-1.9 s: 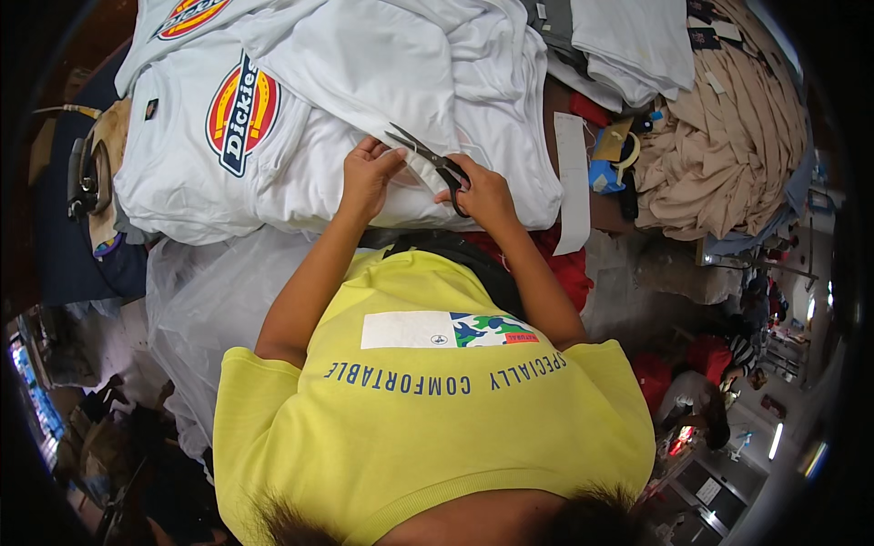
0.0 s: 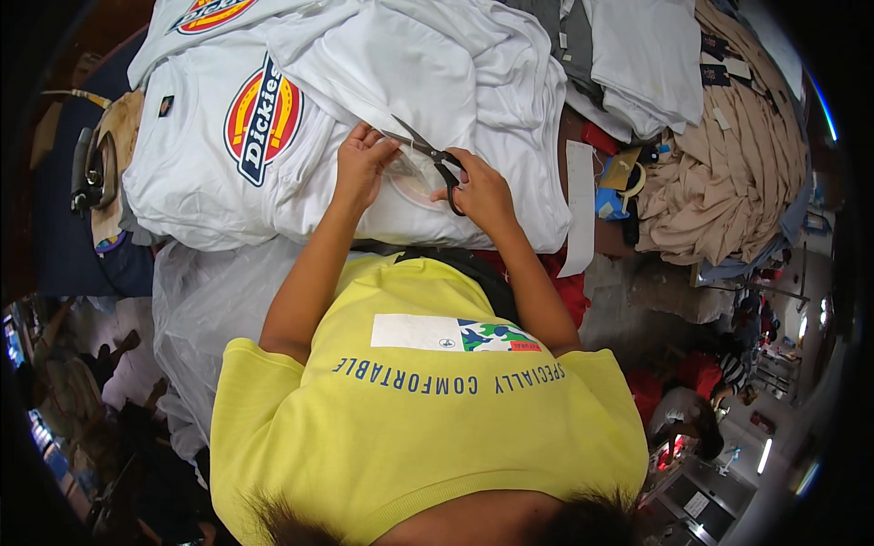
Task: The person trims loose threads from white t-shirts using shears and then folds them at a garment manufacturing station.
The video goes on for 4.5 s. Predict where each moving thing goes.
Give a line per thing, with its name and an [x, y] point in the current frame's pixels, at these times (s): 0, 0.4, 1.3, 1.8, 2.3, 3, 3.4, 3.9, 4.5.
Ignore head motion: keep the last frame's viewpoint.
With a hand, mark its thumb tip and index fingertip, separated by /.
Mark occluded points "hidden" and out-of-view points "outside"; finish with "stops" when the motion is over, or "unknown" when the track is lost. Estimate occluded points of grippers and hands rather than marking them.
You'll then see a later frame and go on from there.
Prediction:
black-handled shears: [434, 154] [436, 154] [423, 137] [413, 127] [409, 122] [408, 119] [422, 140] [476, 207] [430, 178]
white Dickies tank top: [403, 85] [403, 82] [397, 71] [395, 66] [393, 62] [390, 58] [394, 58] [411, 100] [409, 100]
left hand: [394, 140]/[387, 119] [388, 130]/[379, 108] [391, 129]/[381, 107] [380, 120]/[371, 99] [373, 112]/[365, 94] [375, 114]/[367, 96] [357, 93]/[358, 94] [384, 157]/[380, 141] [388, 166]/[378, 135]
right hand: [440, 191]/[454, 158] [434, 191]/[451, 154] [422, 177]/[440, 140] [416, 167]/[433, 127] [412, 157]/[428, 120] [405, 156]/[424, 125] [408, 178]/[434, 141] [475, 225]/[481, 201] [431, 209]/[444, 173]

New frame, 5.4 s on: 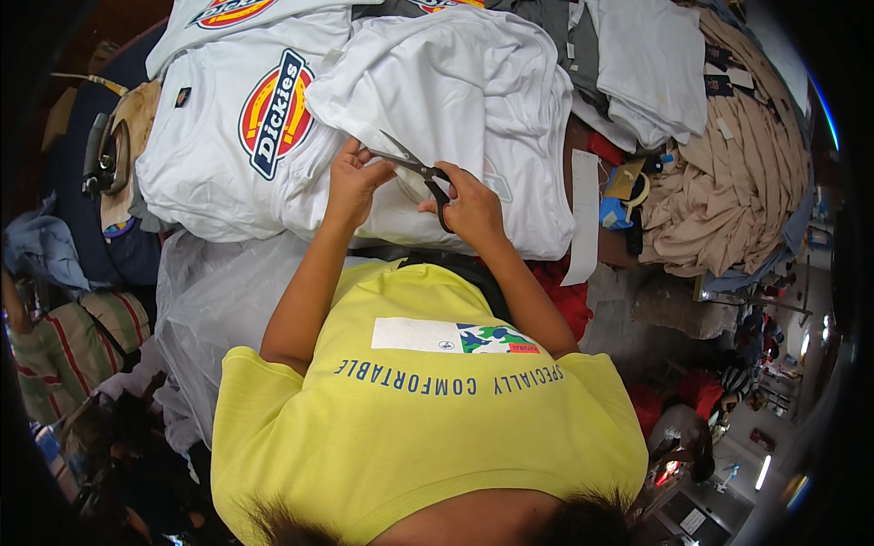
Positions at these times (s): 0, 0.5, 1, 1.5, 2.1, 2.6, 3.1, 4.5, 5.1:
black-handled shears: [425, 172] [417, 162] [413, 157] [406, 149] [398, 136] [396, 133] [392, 131] [599, 212] [604, 236]
white Dickies tank top: [417, 102] [416, 96] [414, 94] [411, 91] [409, 85] [406, 83] [406, 82] [447, 93] [487, 121]
left hand: [392, 162]/[381, 130] [386, 153]/[373, 119] [382, 145]/[365, 109] [371, 136]/[350, 101] [364, 127]/[337, 92] [360, 120]/[333, 88] [365, 128]/[331, 88] [481, 161]/[481, 138] [473, 199]/[470, 186]
right hand: [422, 210]/[443, 169] [418, 201]/[440, 162] [415, 198]/[437, 156] [415, 184]/[432, 150] [405, 176]/[425, 136] [400, 178]/[423, 136] [396, 179]/[417, 132] [587, 218]/[603, 202] [508, 240]/[501, 228]

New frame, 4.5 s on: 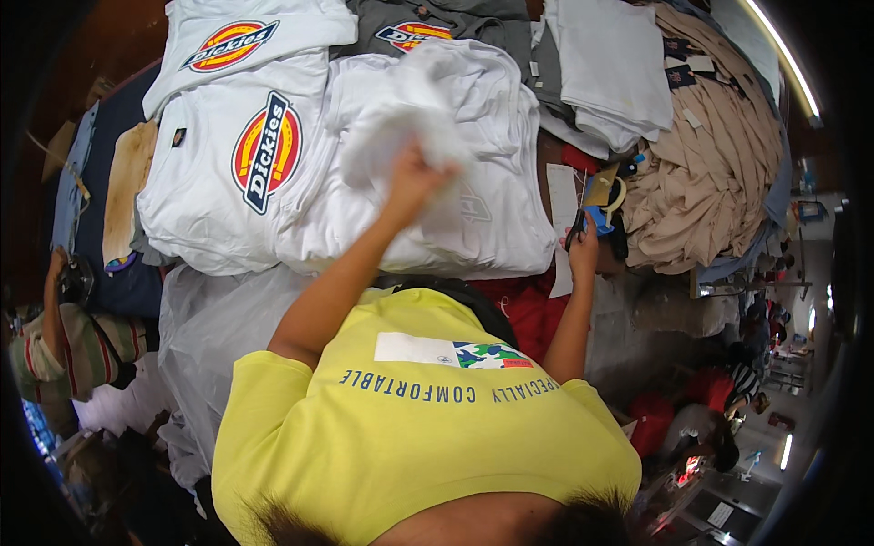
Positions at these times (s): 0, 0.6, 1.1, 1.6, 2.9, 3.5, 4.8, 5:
black-handled shears: [578, 221] [572, 240] stops
white Dickies tank top: [417, 123] [457, 146] [439, 159] [457, 172] [441, 257] [411, 336] [435, 161] [434, 171]
left hand: [453, 183]/[452, 161] [450, 219]/[447, 207] [489, 267]/[487, 247] [395, 165]/[385, 144] [290, 214]/[335, 199] [105, 77]/[126, 53] [285, 271]/[267, 258] [267, 266]/[252, 247]
right hand: [567, 230]/[582, 212] [488, 256]/[481, 246] [486, 132]/[487, 118] [543, 189]/[546, 170] [569, 288]/[549, 231] [542, 229]/[531, 192] [601, 261]/[613, 260] [570, 305]/[579, 294]

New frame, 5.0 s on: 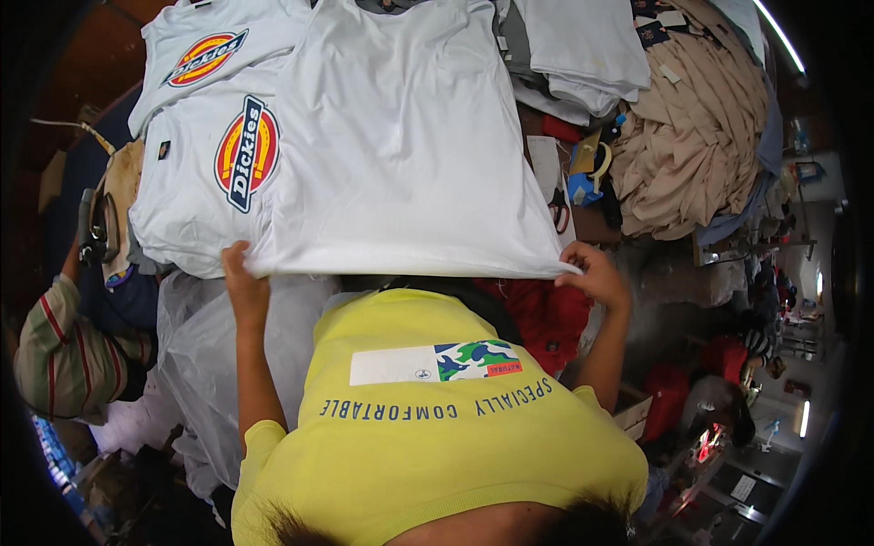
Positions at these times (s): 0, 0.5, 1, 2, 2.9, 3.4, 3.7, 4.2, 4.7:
white Dickies tank top: [403, 150] [400, 146] [439, 7] [386, 169] [387, 22] [420, 119] [408, 132] [392, 150] [387, 160]
left hand: [254, 263]/[237, 245] [239, 179]/[257, 154] [79, 160]/[72, 131] [265, 284]/[247, 266] [197, 54]/[184, 50] unknown
right hand: [563, 274]/[571, 261] [551, 153]/[529, 143] [762, 120]/[751, 95] [542, 274]/[546, 269] unknown

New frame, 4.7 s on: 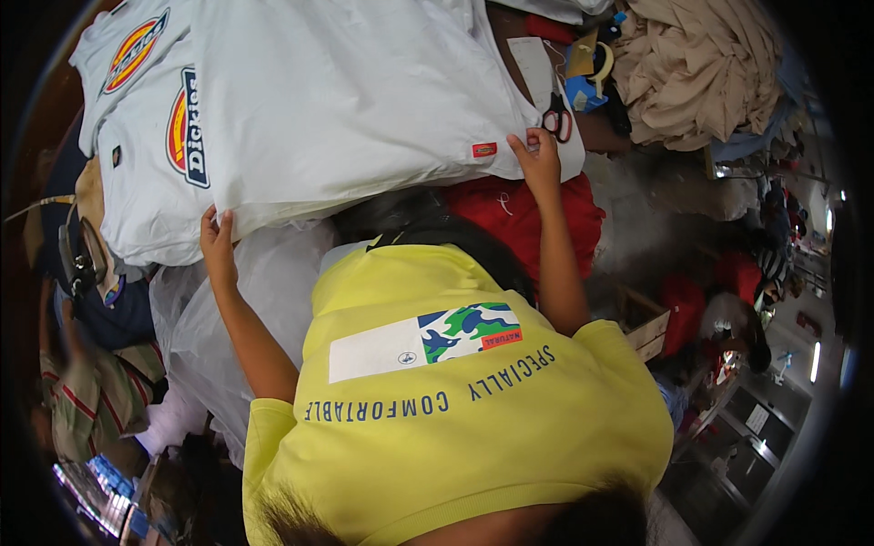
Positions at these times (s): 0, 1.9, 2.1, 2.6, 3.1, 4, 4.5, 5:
white Dickies tank top: [348, 89] [352, 114] [355, 111] [370, 103] [363, 80] [365, 98] [373, 98] [402, 227]
left hand: [223, 214]/[218, 205] [215, 239]/[208, 222] [216, 239]/[209, 222] [222, 238]/[217, 223] [227, 84]/[209, 89] [252, 174]/[239, 147] [368, 82]/[347, 86] [337, 262]/[340, 246]
right hand: [518, 138]/[528, 137] [552, 129]/[545, 131] [553, 130]/[546, 132] [546, 132]/[539, 137] [464, 34]/[481, 25] [481, 150]/[483, 131] [388, 76]/[410, 77] [500, 251]/[498, 243]

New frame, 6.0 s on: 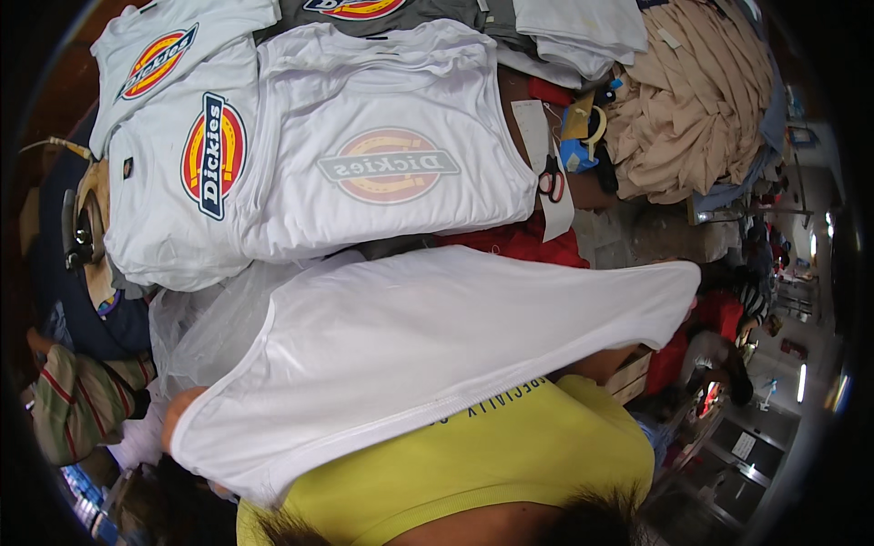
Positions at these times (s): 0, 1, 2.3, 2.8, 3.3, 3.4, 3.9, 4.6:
white Dickies tank top: [410, 348] [388, 188] [385, 182] [383, 183] [416, 175] [429, 170] [442, 165] [397, 169]
left hand: [181, 363]/[185, 329] [271, 273]/[269, 258] [273, 273]/[269, 260] [306, 187]/[301, 177] [459, 92]/[456, 104] [457, 61]/[466, 75] [451, 48]/[460, 61] [300, 97]/[285, 95]
right hand: [669, 261]/[656, 235] [517, 242]/[516, 225] [485, 242]/[493, 235] [491, 258]/[494, 251] [513, 240]/[516, 228] [515, 240]/[520, 232] [528, 227]/[529, 225] [439, 84]/[445, 65]

